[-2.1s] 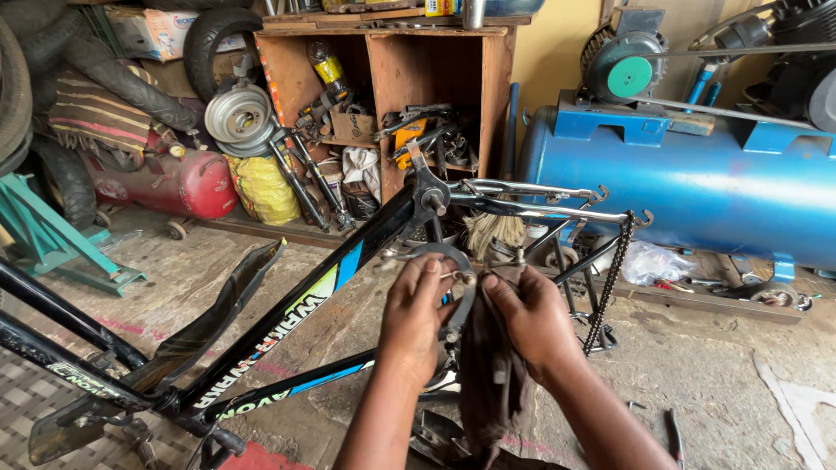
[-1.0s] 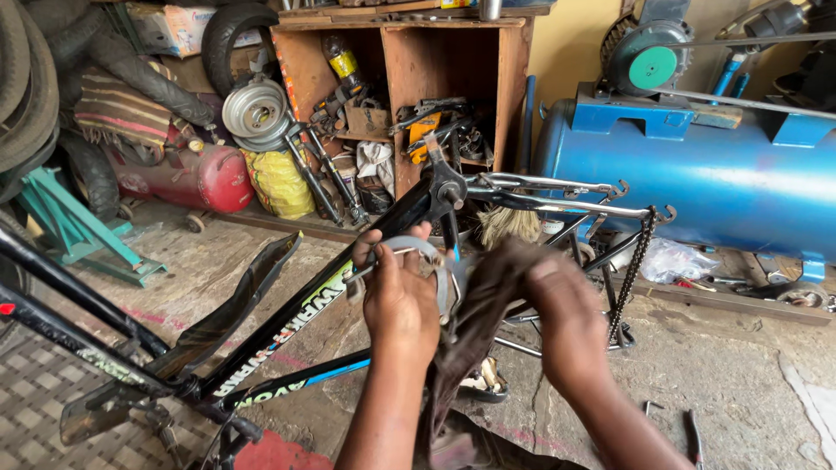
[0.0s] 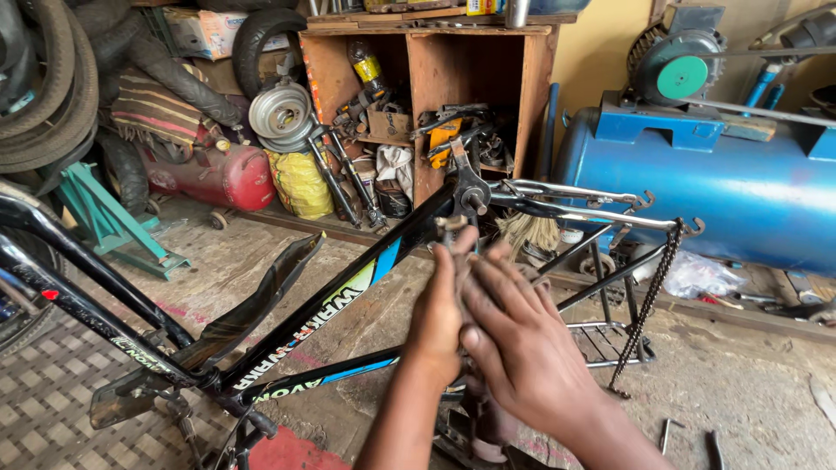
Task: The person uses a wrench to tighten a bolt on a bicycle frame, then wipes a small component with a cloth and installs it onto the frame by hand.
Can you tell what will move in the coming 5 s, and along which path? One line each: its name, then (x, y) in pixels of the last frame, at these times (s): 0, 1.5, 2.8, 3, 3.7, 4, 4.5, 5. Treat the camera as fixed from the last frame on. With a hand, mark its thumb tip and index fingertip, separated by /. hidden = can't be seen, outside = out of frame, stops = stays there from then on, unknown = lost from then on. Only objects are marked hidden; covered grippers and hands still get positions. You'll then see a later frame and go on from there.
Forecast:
metal bicycle brake caliper: (453, 248) (430, 286) (439, 309) (466, 320) (457, 358) (468, 336) (486, 294) (498, 312)
dark brown cloth rag: (487, 398) (487, 406) hidden hidden (708, 467) stops
left hand: (428, 248)/(472, 235) (395, 249)/(428, 250) (425, 262)/(442, 279) (446, 262)/(467, 282) (444, 274)/(470, 311) (432, 266)/(497, 311) (479, 298)/(473, 262) (534, 368)/(501, 260)
right hand: (483, 325)/(478, 276) (472, 330)/(470, 317) unknown

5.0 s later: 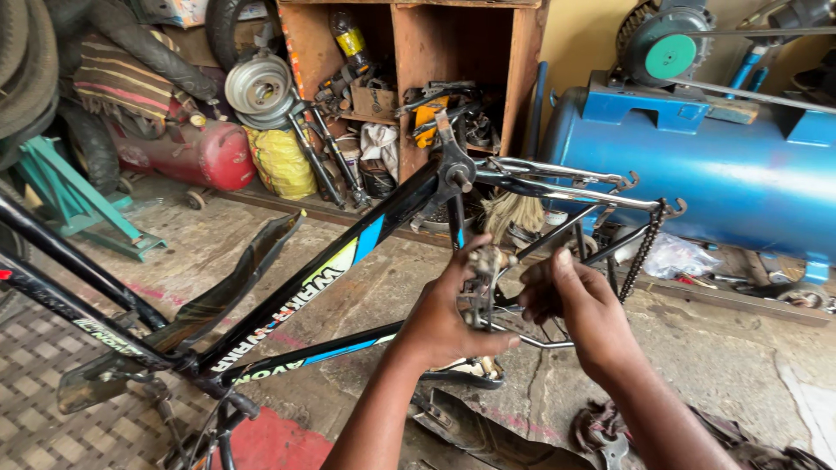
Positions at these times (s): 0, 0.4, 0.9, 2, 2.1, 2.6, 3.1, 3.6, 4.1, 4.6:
metal bicycle brake caliper: (481, 287) (495, 290) (502, 296) (487, 285) (489, 283) (483, 285) (513, 278) (505, 257) (516, 244) (511, 243)
left hand: (517, 342)/(485, 234) (526, 358)/(503, 242) (533, 363)/(510, 249) (515, 340)/(489, 252) (516, 341)/(494, 255) (501, 343)/(495, 256) (504, 342)/(522, 292) (501, 288)/(507, 258) (488, 267)/(491, 258) (476, 257)/(486, 249)
right hand: (555, 255)/(522, 279) (532, 265)/(525, 287) (531, 265)/(519, 282) (498, 291)/(478, 310) (496, 290)/(476, 313) (486, 304)/(469, 308) (479, 310)/(491, 338) (534, 281)/(534, 273) (546, 268)/(543, 277) (547, 261)/(561, 240)

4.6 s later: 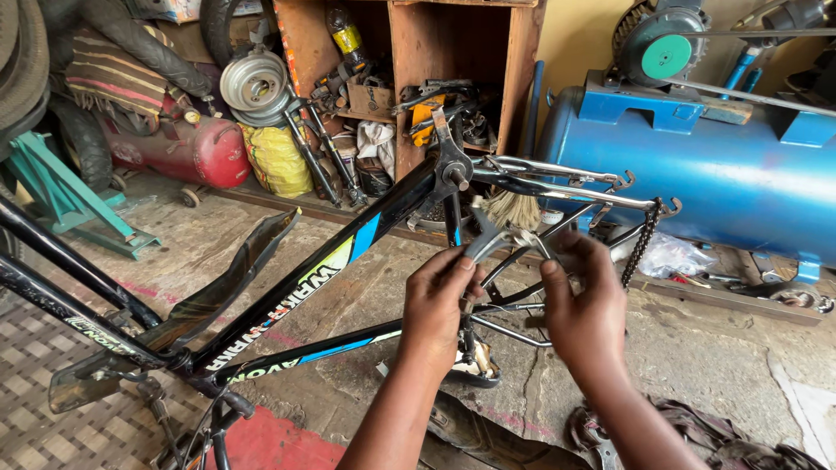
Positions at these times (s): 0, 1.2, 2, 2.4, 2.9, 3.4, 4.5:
metal bicycle brake caliper: (509, 245) (501, 294) (510, 253) (474, 263) (504, 293) (512, 295) (501, 296)
left hand: (474, 259)/(484, 252) (488, 282)/(495, 283) (473, 269)/(469, 263) (470, 319)/(500, 252) (540, 360)/(506, 238) (536, 360)/(504, 241) (528, 358)/(498, 244)
right hand: (545, 264)/(559, 243) (501, 308)/(513, 274) (538, 278)/(528, 271) (535, 272)/(527, 252) (561, 253)/(538, 277) (538, 267)/(535, 293) (531, 278)/(522, 280)

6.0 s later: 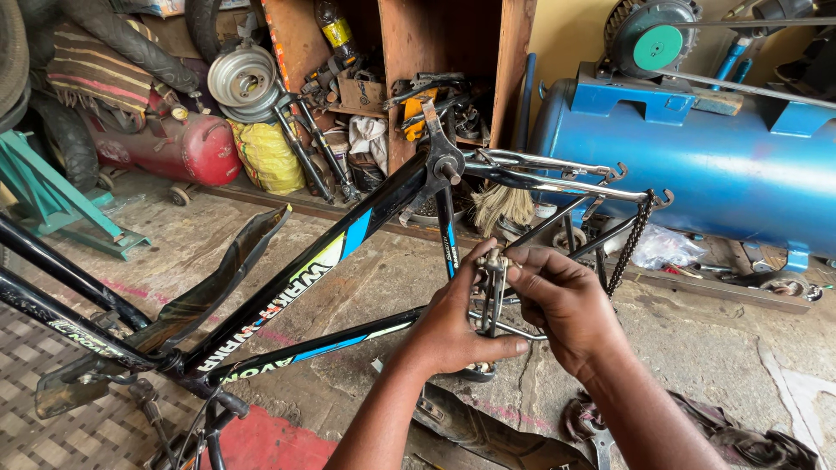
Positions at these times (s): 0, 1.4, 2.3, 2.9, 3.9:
metal bicycle brake caliper: (492, 287) (485, 282) (687, 260) (728, 227) (676, 256)
dusty black bicycle mudguard: (496, 435) (496, 435) (491, 457) (515, 356) (569, 303)
left hand: (524, 350)/(484, 234) (511, 331)/(478, 240) (475, 458)/(496, 424) (526, 403)/(508, 332) (571, 335)/(571, 315)
right hand: (516, 270)/(514, 259) (516, 351)/(543, 255) (704, 281)/(701, 261) (749, 267)/(741, 268) (693, 283)/(708, 266)

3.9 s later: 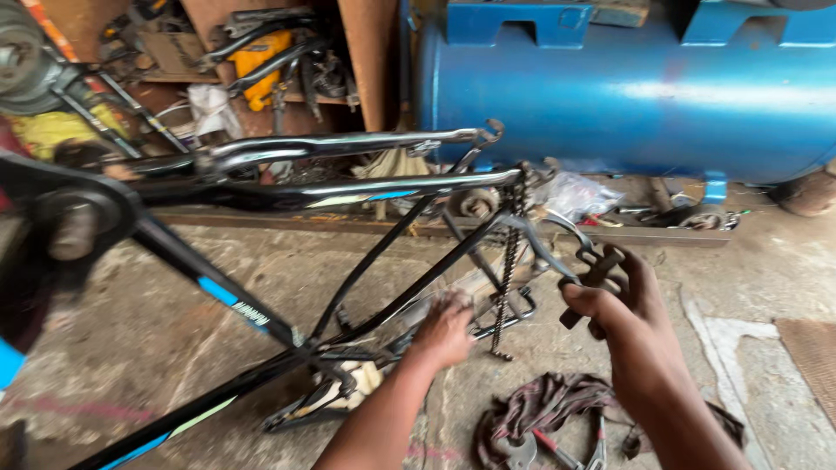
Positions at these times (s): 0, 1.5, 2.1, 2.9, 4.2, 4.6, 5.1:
metal bicycle brake caliper: (559, 248) (432, 333) (424, 332) (410, 330) (390, 327) (380, 318) (376, 322)
dusty black bicycle mudguard: (464, 294) (451, 312) (448, 310) (444, 313) (436, 310) (434, 298) (433, 296)
left hand: (470, 333)/(470, 306) (391, 346)/(401, 352) (351, 338)/(362, 348) (389, 370)/(378, 354) (361, 360)/(359, 348) (360, 353)/(371, 359) (373, 351)/(381, 355)
right hand: (579, 292)/(602, 254) (457, 363)/(449, 280) (452, 355)/(454, 279) (450, 348)/(439, 281) (424, 350)/(415, 280) (415, 340)/(405, 267) (413, 343)/(399, 269)

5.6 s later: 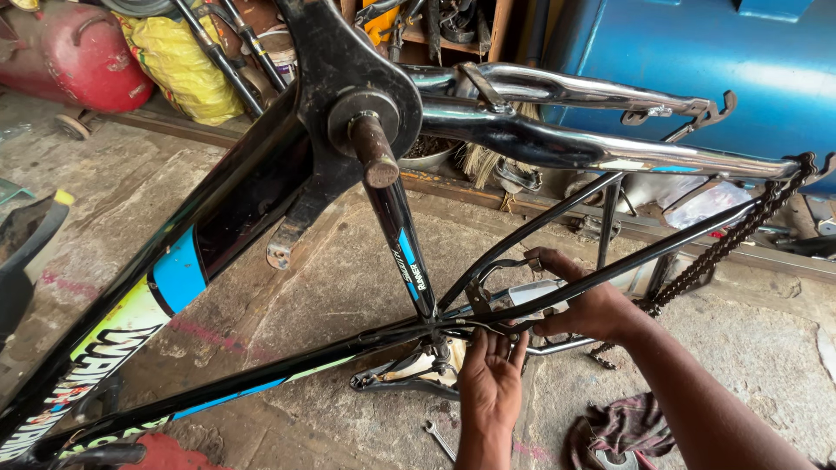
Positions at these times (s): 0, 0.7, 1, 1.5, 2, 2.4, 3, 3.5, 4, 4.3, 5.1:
metal bicycle brake caliper: (494, 303) (499, 293) (489, 292) (490, 315) (479, 318) stops
dusty black bicycle mudguard: (581, 290) (601, 291) stops
left hand: (480, 331)/(485, 327) (481, 324)/(485, 309) (477, 324)/(488, 307) (475, 324)/(489, 309) (477, 324)/(486, 311) (476, 322)/(485, 315) (474, 324)/(484, 316) (474, 324)/(483, 314) (474, 324)/(486, 312) (475, 324)/(487, 315) (475, 326)/(484, 320)
right hand: (536, 334)/(533, 249) (606, 364)/(603, 358) (521, 306)/(514, 309) (458, 297)/(454, 299) (462, 298)/(458, 301) (473, 298)/(480, 296) (462, 287)/(456, 284) (474, 285)/(462, 287) (469, 293)/(472, 295) (467, 294)/(465, 295) (461, 296)/(461, 288)

